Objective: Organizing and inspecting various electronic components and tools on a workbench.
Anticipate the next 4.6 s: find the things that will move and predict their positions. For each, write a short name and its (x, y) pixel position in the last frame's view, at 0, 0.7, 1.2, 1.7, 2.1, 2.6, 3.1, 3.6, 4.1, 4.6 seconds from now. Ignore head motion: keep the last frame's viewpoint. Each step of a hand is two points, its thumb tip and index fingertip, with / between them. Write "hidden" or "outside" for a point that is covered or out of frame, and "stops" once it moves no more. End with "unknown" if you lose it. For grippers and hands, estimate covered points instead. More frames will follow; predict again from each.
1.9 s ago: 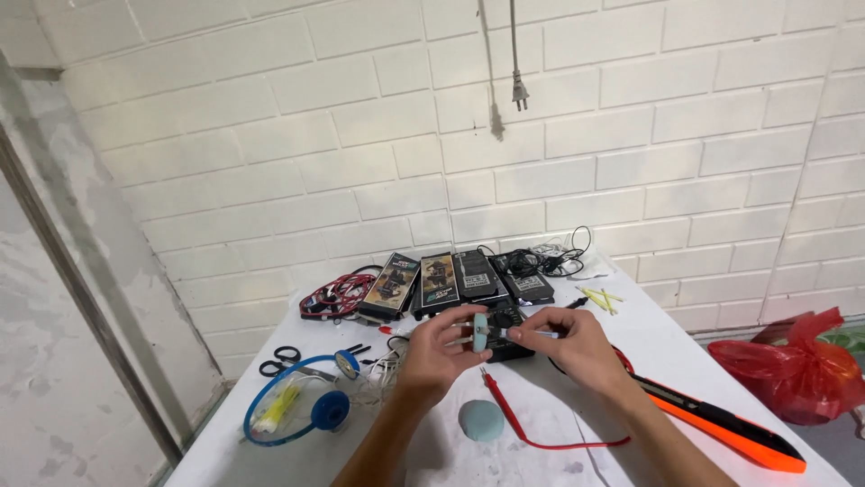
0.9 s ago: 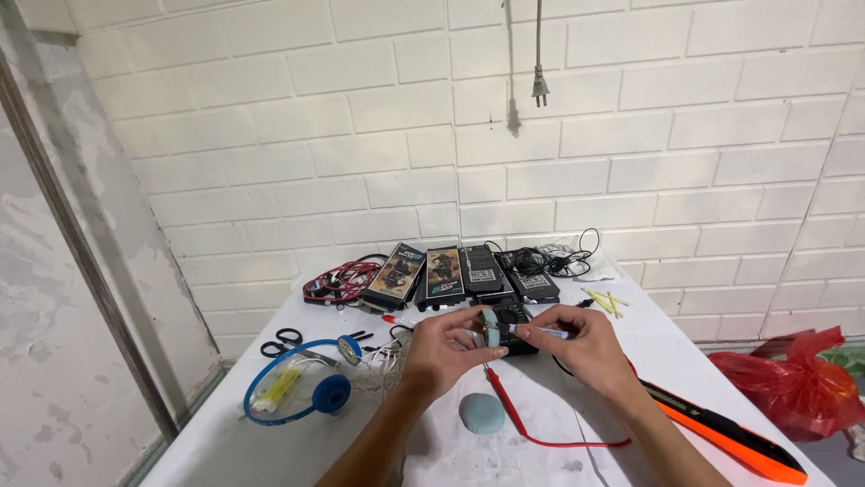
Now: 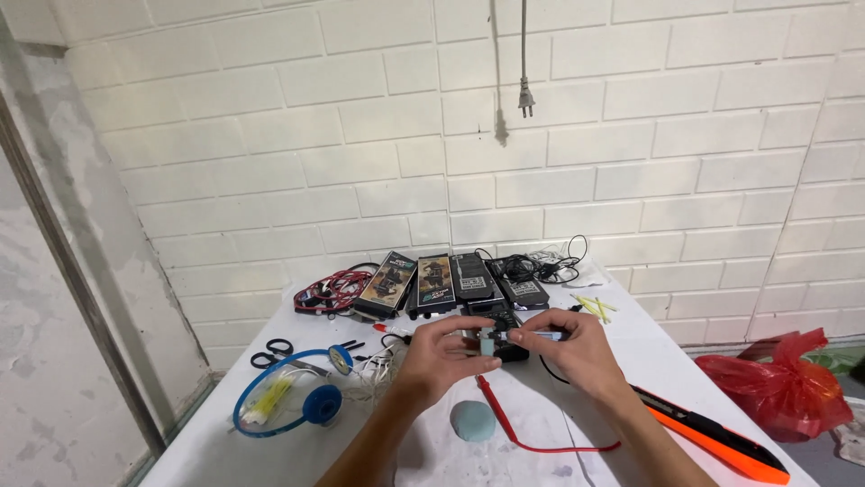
pale blue round headphone speaker: (485, 340) (485, 339) (483, 338) (487, 341) (474, 339) (468, 338) (472, 340) (428, 334) (452, 375) (451, 363)
small light blue utility knife: (532, 335) (537, 336) (532, 343) (532, 339) (530, 328) (533, 335) (532, 331) (534, 322) stops
left hand: (498, 368)/(495, 324) (497, 368)/(492, 319) (496, 366)/(486, 321) (497, 370)/(484, 324) (495, 351)/(483, 343) (488, 358)/(478, 333) (479, 362)/(481, 321) (463, 338)/(444, 345) (478, 399)/(484, 394) (473, 375)/(475, 377)
right hand: (511, 334)/(516, 336) (515, 333)/(518, 337) (511, 342)/(515, 344) (514, 337)/(518, 344) (522, 325)/(519, 333) (514, 333)/(514, 340) (516, 329)/(521, 342) (521, 315)/(523, 325) (528, 317)/(526, 321) (534, 314)/(527, 320)

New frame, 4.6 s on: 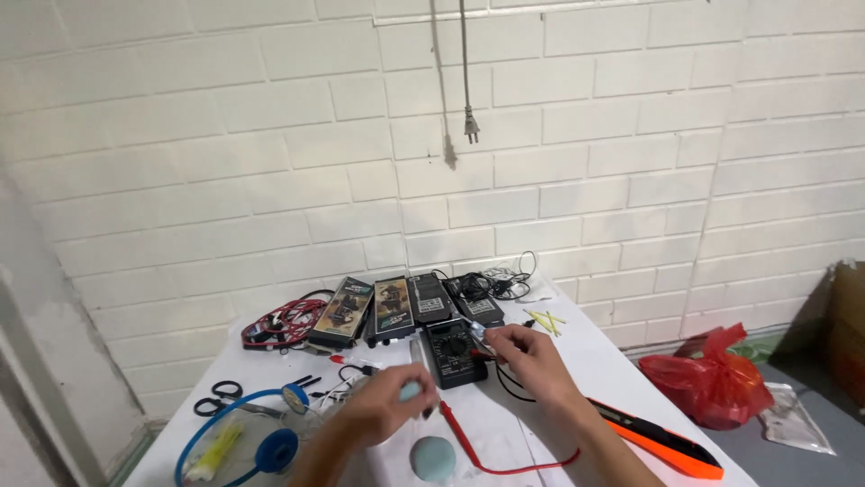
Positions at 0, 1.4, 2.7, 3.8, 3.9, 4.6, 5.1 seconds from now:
pale blue round headphone speaker: (409, 391) (387, 354) (401, 365) (392, 358) (393, 358) (394, 361) (408, 351)
small light blue utility knife: (491, 338) (461, 365) (467, 357) stops
left hand: (432, 401)/(434, 403) (414, 335)/(416, 334) (413, 337)/(431, 338) (424, 346)/(429, 329) (426, 348)/(432, 337) (378, 321)/(412, 327) (432, 361)/(429, 343)
right hand: (489, 334)/(482, 340) (453, 371)/(459, 370) (458, 360)/(458, 354) (457, 363)/(457, 356) (457, 362)/(457, 356) (460, 362)/(460, 350) (455, 361)/(451, 354)

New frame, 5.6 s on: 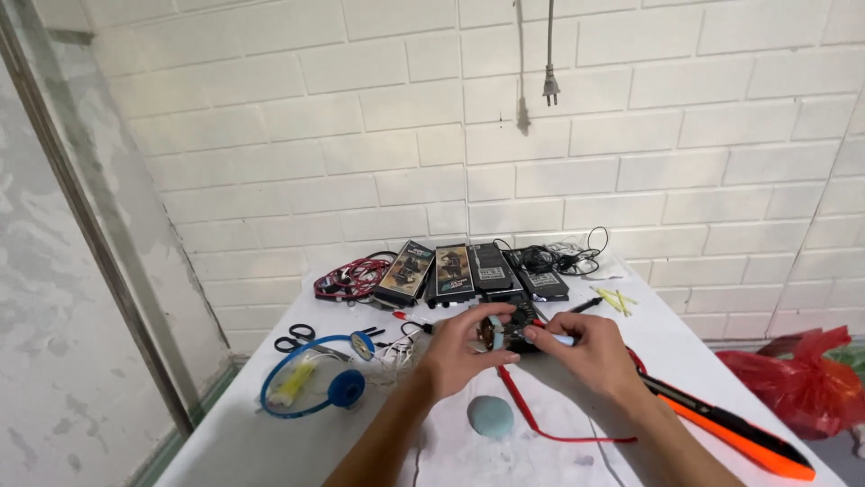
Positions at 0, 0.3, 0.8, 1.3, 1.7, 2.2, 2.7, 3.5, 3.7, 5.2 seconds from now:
pale blue round headphone speaker: (493, 333) (490, 335) (459, 305) (484, 341) (479, 323) (470, 316) (492, 312) (505, 313) (506, 314) (520, 328)
small light blue utility knife: (549, 334) (547, 314) (623, 288) (660, 284) (565, 306) (536, 324) (531, 316) (550, 305) stops
left hand: (517, 358)/(515, 309) (514, 357)/(505, 328) (472, 319)/(466, 304) (486, 303)/(496, 360) (483, 317)/(490, 295) (482, 313)/(489, 300) (500, 309)/(504, 300) (503, 313)/(502, 295) (502, 314)/(496, 302) (519, 329)/(514, 297)
right hand: (528, 330)/(545, 351) (547, 306)/(559, 349) (574, 307)/(601, 335) (615, 349)/(642, 342) (555, 303)/(569, 328) (534, 323)/(541, 341) (505, 320)/(501, 318) (519, 318)/(516, 296) (517, 316)/(514, 300) (524, 319)/(514, 310)

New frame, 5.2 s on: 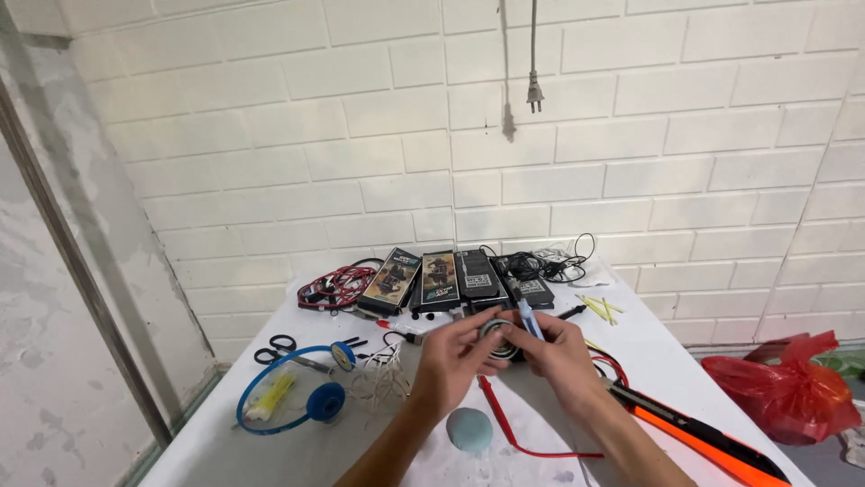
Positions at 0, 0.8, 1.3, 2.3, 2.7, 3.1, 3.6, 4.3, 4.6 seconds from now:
pale blue round headphone speaker: (500, 338) (497, 343) (486, 326) (483, 325) (483, 326) (494, 325) (462, 310) (461, 304) (456, 305)
small light blue utility knife: (530, 319) (535, 329) (530, 328) (531, 323) (523, 333) (518, 330) (501, 324) (492, 334) (499, 323)
left hand: (499, 340)/(495, 307) (495, 337)/(496, 316) (481, 324)/(473, 294) (478, 322)/(478, 292) (488, 338)/(474, 303) (480, 338)/(495, 317) (453, 315)/(453, 293) (448, 301)/(463, 279) (448, 298)/(457, 279)
right hand: (504, 329)/(495, 320) (508, 334)/(503, 324) (498, 335)/(498, 314) (501, 329)/(500, 313) (499, 335)/(502, 320) (510, 338)/(504, 327) (496, 329)/(487, 302) (489, 342)/(475, 312) (498, 334)/(495, 291)

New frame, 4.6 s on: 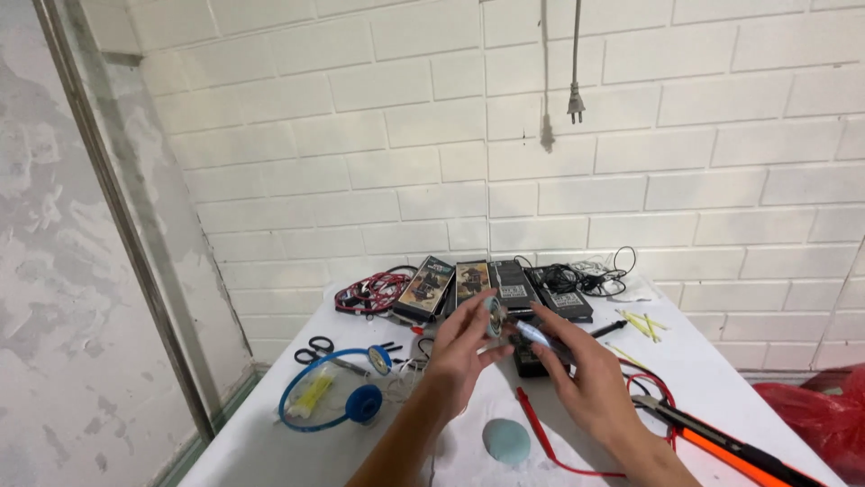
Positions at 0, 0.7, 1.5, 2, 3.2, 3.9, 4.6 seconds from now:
small light blue utility knife: (538, 338) (553, 347) (528, 355) (531, 339) (539, 344) (557, 333) (544, 346)
left hand: (486, 310)/(495, 291) (519, 345)/(506, 299) (471, 308)/(492, 308) (492, 313)/(494, 307) (497, 324)/(500, 288) (496, 324)/(490, 300) (505, 330)/(495, 307)
right hand: (537, 349)/(534, 305) (544, 351)/(517, 323) (517, 369)/(513, 316) (521, 359)/(526, 302) (534, 352)/(525, 324) (550, 339)/(546, 313) (539, 352)/(536, 332)

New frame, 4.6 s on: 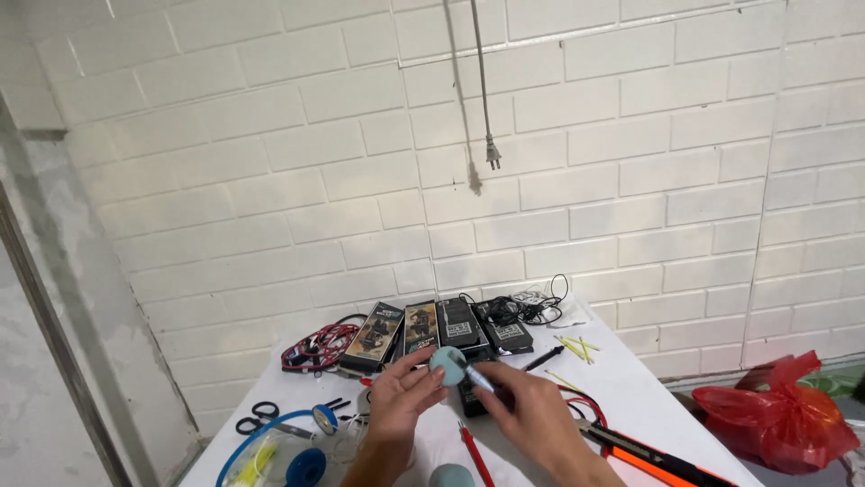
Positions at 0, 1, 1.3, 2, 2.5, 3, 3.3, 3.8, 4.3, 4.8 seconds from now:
small light blue utility knife: (482, 383) (476, 393) (483, 387) (467, 386) (473, 386) (471, 389) (490, 378) (469, 389) (476, 385) (524, 366)
left hand: (443, 373)/(435, 350) (447, 375)/(422, 336) (449, 379)/(422, 325) (444, 374)/(420, 343) (442, 374)/(410, 326) (446, 376)/(434, 366) (441, 370)/(442, 355) (442, 372)/(411, 322) (447, 369)/(418, 337) (450, 382)/(462, 376)
right hand: (478, 390)/(474, 370) (470, 402)/(467, 381) (477, 394)/(472, 372) (468, 397)/(462, 371) (472, 395)/(468, 371) (469, 400)/(466, 370) (483, 383)/(481, 358) (467, 400)/(461, 373) (473, 390)/(468, 366) (478, 366)/(502, 397)

